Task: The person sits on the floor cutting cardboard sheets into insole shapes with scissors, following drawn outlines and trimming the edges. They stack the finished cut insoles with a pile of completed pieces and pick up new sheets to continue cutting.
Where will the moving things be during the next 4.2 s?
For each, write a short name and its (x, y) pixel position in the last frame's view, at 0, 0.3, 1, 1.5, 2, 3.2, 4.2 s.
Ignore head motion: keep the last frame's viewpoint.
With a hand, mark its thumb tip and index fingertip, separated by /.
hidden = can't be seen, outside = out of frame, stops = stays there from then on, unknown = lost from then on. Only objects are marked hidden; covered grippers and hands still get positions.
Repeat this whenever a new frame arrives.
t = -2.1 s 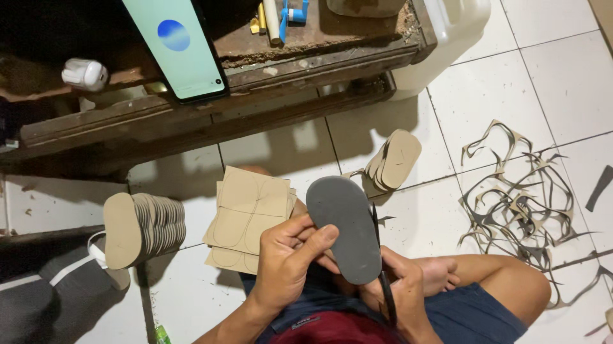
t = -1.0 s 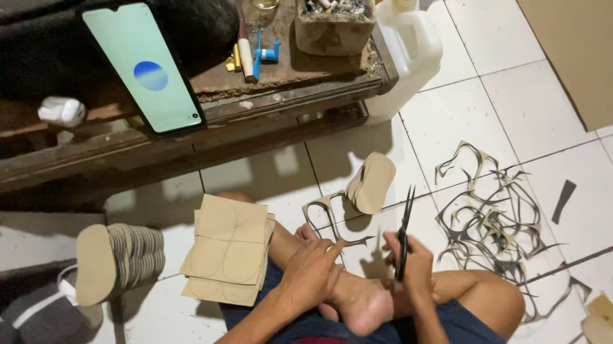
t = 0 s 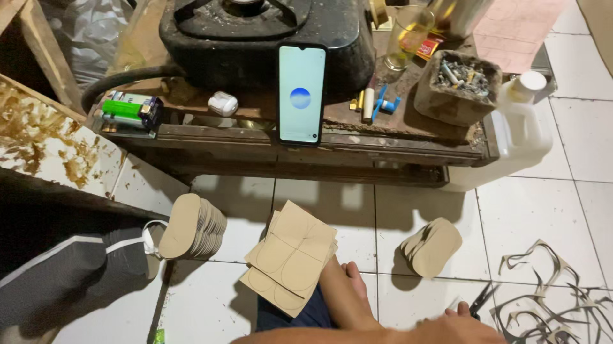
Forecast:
black scissors: (479, 302) (465, 296) (446, 272) (436, 252) stops
grey and tan cut insole: (437, 247) (437, 247) (437, 247) (441, 247) (463, 261) (434, 254) (465, 259)
left hand: outside/(471, 341) (426, 248)/(426, 247) (415, 231)/(417, 228) (421, 240)/(422, 227) (428, 237)/(429, 227) (423, 245)/(442, 232) (424, 229)/(424, 236)
right hand: (451, 295)/(458, 293) (446, 280)/(460, 288) (450, 284)/(463, 280) (408, 266)/(445, 264) (472, 283)/(460, 262) (463, 270)/(428, 256) (492, 281)/(464, 265)

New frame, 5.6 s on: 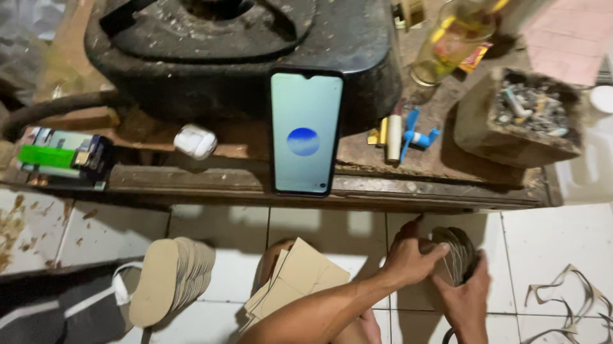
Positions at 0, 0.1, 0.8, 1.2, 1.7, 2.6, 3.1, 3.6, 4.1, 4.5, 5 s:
small stack of cut insoles: (451, 255) (441, 257) (448, 263) (448, 258) (459, 266) (449, 265) (441, 268) (428, 292) (410, 322) outside outside
left hand: (452, 247)/(426, 213) (456, 252)/(432, 213) (460, 296)/(463, 249) (461, 288)/(459, 237) (438, 294)/(439, 237) (455, 288)/(459, 241) (462, 289)/(467, 241) (488, 290)/(488, 238) outside/(380, 268) outside/(289, 291) outside/(213, 332)
right hand: (427, 272)/(476, 247) (424, 281)/(473, 243) (411, 277)/(471, 246) (409, 275)/(455, 236) (400, 275)/(448, 244) (408, 270)/(458, 243) (414, 252)/(458, 224) (442, 231)/(464, 229) (413, 277)/(426, 247) outside/(362, 290) (372, 337)/(379, 293)

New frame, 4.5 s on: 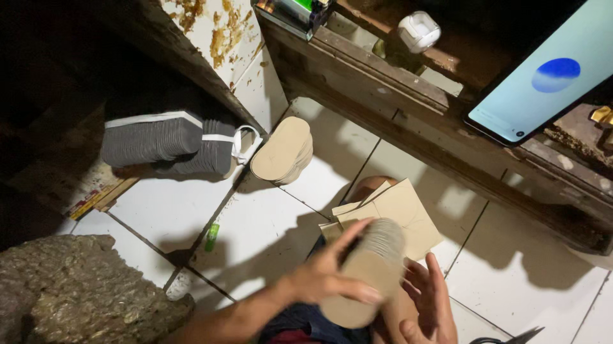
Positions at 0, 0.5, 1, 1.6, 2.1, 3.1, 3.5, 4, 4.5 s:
black scissors: (512, 338) (512, 338) (512, 338) (512, 338) (512, 338) (487, 342) (470, 335) outside outside
small stack of cut insoles: (365, 272) (257, 240) (262, 226) stops
cardboard sheet with insole outlines: (402, 215) (402, 215) (402, 215) (378, 228) (373, 248) (396, 255) (434, 301) (435, 316) (445, 324)
pile of marked cardboard sheets: (388, 216) (388, 216) (388, 216) (368, 238) (367, 260) stops
left hand: (370, 294)/(372, 220) (263, 239)/(272, 219) (254, 225)/(250, 191) (350, 231)/(348, 190) (364, 230)/(362, 179) (391, 281)/(403, 225) (433, 343)/(447, 287) (428, 285)/(427, 244) (427, 301)/(439, 280)
right hand: (405, 314)/(429, 258) (410, 299)/(434, 271) (400, 288)/(426, 267) (459, 324)/(483, 324) (452, 316)/(472, 318) (466, 326)/(464, 336) (437, 314)/(433, 306) (448, 314)/(449, 311) (461, 325)/(464, 319)

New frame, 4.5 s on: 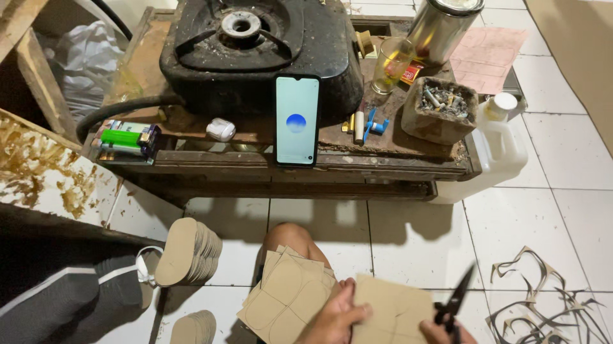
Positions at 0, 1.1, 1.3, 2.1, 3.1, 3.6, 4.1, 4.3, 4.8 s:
black scissors: (452, 306) (494, 316) (481, 316) (417, 332) outside outside outside outside outside
cardboard sheet with insole outlines: (393, 313) (425, 332) (417, 328) (398, 239) (405, 278) (403, 283) (399, 305) (404, 304) (407, 305)
left hand: (367, 304)/(371, 280) (379, 320)/outside (391, 336)/outside (377, 280)/(380, 303) (381, 303)/(380, 326) (380, 307)/(381, 335) (372, 306)/(364, 328) (383, 308)/(382, 324) (374, 291)/(379, 310)
right hand: (415, 307)/(417, 300) (460, 328)/(450, 321) (451, 320)/(441, 317) outside/(374, 311) outside outside outside outside outside

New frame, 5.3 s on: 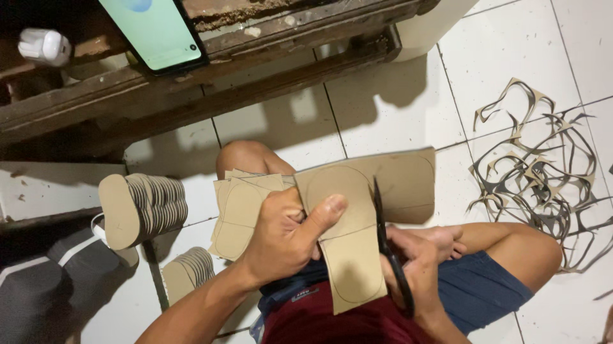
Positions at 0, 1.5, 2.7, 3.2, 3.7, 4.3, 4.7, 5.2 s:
black scissors: (385, 244) (383, 247) (385, 246) (378, 242) (378, 244) (378, 247) (372, 250) (363, 247)
cardboard sheet with insole outlines: (354, 215) (321, 252) (305, 227) (299, 221) (298, 215) (301, 213) (298, 202) (291, 191)
left hand: (339, 203)/(344, 217) (337, 223)/(341, 233) (344, 222)/(357, 209) (332, 211)/(340, 193) (334, 210)/(348, 197) (333, 220)/(341, 221) (327, 217)/(332, 221) (318, 222)/(329, 205)
right hand: (370, 252)/(371, 242) (370, 265)/(369, 246) (371, 274)/(365, 245) (374, 276)/(350, 238) (374, 272)/(348, 235) (376, 274)/(352, 233) (381, 283)/(350, 237) (371, 294)/(353, 267)

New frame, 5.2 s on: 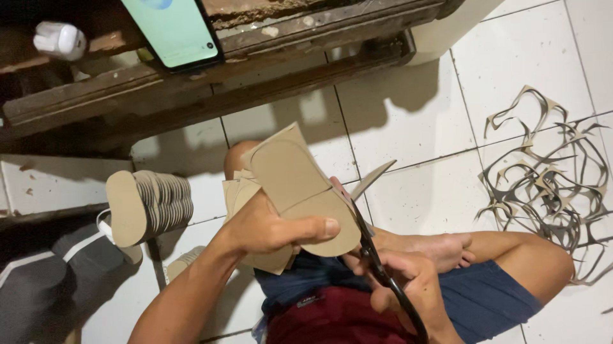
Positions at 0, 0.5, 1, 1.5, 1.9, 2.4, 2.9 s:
black scissors: (372, 252) (379, 258) (385, 266) (387, 235) (393, 236) (399, 261) (397, 267)
cardboard sheet with insole outlines: (303, 194) (321, 199) (340, 217) (358, 240) (371, 259) (372, 276) (365, 283)
left hand: (329, 226)/(340, 210) (324, 202)/(333, 204) (343, 214)/(345, 226) (360, 235)/(368, 254) (361, 230)/(367, 230) (363, 243)/(371, 244) (363, 248)/(373, 251)
right hand: (380, 301)/(359, 273) (379, 295)/(361, 266) (366, 279)/(367, 268) (378, 280)/(373, 258) (385, 270)/(381, 242) (375, 273)/(372, 259) (377, 270)/(371, 261)

